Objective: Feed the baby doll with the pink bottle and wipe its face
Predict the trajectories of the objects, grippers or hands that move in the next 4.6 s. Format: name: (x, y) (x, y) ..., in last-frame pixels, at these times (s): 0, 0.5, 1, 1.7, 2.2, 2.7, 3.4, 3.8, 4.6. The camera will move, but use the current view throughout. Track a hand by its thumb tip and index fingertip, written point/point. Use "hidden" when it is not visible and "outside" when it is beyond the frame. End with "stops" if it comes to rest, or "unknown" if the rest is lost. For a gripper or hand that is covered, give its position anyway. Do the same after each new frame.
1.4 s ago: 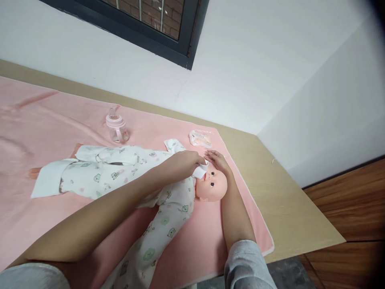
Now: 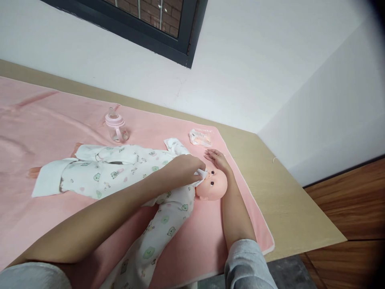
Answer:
white wipe: (200, 177) (198, 172) (200, 169) (203, 165) (203, 167) (203, 169) (203, 174) (201, 177) (191, 145)
left hand: (196, 175)/(193, 177) (194, 170)/(191, 173) (198, 167)/(201, 171) (194, 163)/(204, 168) unknown
right hand: (209, 152)/(209, 151) (209, 152)/(209, 151) (209, 152)/(209, 150) (209, 152)/(209, 151) (209, 152)/(208, 151) (209, 152)/(208, 151) (209, 152)/(208, 151) (209, 152)/(209, 151) (198, 153)/(191, 154)

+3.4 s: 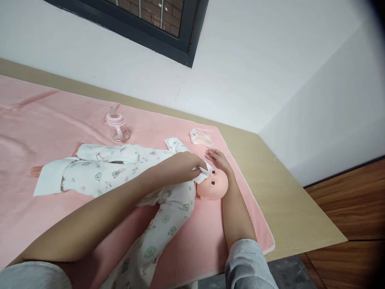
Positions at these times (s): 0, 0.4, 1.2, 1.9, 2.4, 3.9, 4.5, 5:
white wipe: (203, 173) (202, 176) (191, 145) (201, 145) (210, 146) (204, 137) stops
pink baby bottle: (117, 124) (117, 124) (117, 124) (117, 124) (117, 124) (113, 126) (124, 121) (134, 117)
left hand: (197, 170)/(205, 176) (199, 174)/(195, 180) (185, 145)/(190, 146) (172, 135)/(174, 134) (115, 104)/(115, 105) (121, 132)/(116, 116) unknown
right hand: (209, 152)/(209, 150) (209, 151)/(209, 150) (199, 153)/(192, 154) (208, 144)/(204, 143) (214, 146)/(212, 140) (220, 153)/(224, 147) (218, 157)/(226, 150) (219, 152)/(228, 147)

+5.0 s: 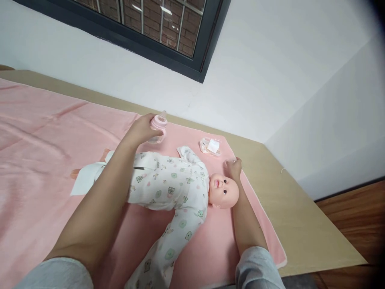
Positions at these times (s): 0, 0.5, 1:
pink baby bottle: (158, 128) (205, 148) (207, 152)
clear bottle cap: (230, 163) (240, 139) (223, 143)
left hand: (161, 134)/(160, 120) (202, 154)/(208, 132) (210, 158)/(211, 129)
right hand: (228, 161)/(236, 156) (233, 146)/(247, 124) (214, 155)/(226, 130)

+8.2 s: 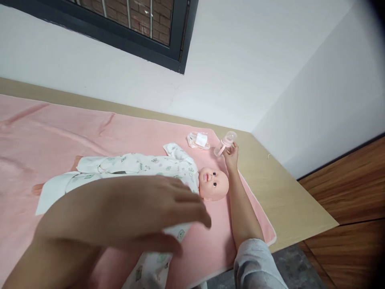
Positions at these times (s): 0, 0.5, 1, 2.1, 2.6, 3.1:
pink baby bottle: (225, 144) (208, 141) (196, 145) (141, 122) (120, 130) (116, 136)
clear bottle cap: (231, 137) (226, 121) (211, 128) (229, 143) (223, 158) (222, 159)
right hand: (222, 149)/(232, 141) (207, 150)/(219, 122) (193, 159)/(203, 127) (223, 144)/(229, 136) (219, 159)/(224, 152) (220, 158)/(226, 151)

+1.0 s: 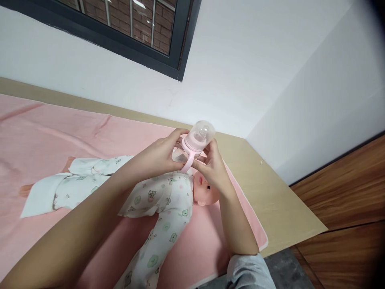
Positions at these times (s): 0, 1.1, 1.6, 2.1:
pink baby bottle: (191, 149) (138, 126) (116, 133) (112, 139)
clear bottle cap: (203, 133) (223, 148) (217, 163) (216, 164)
left hand: (189, 163)/(195, 135) (144, 136)/(132, 117) (133, 140)/(116, 119) (127, 142)/(110, 128)
right hand: (187, 162)/(198, 132) (218, 150)/(223, 142) (214, 164)/(219, 157) (215, 163)/(221, 156)

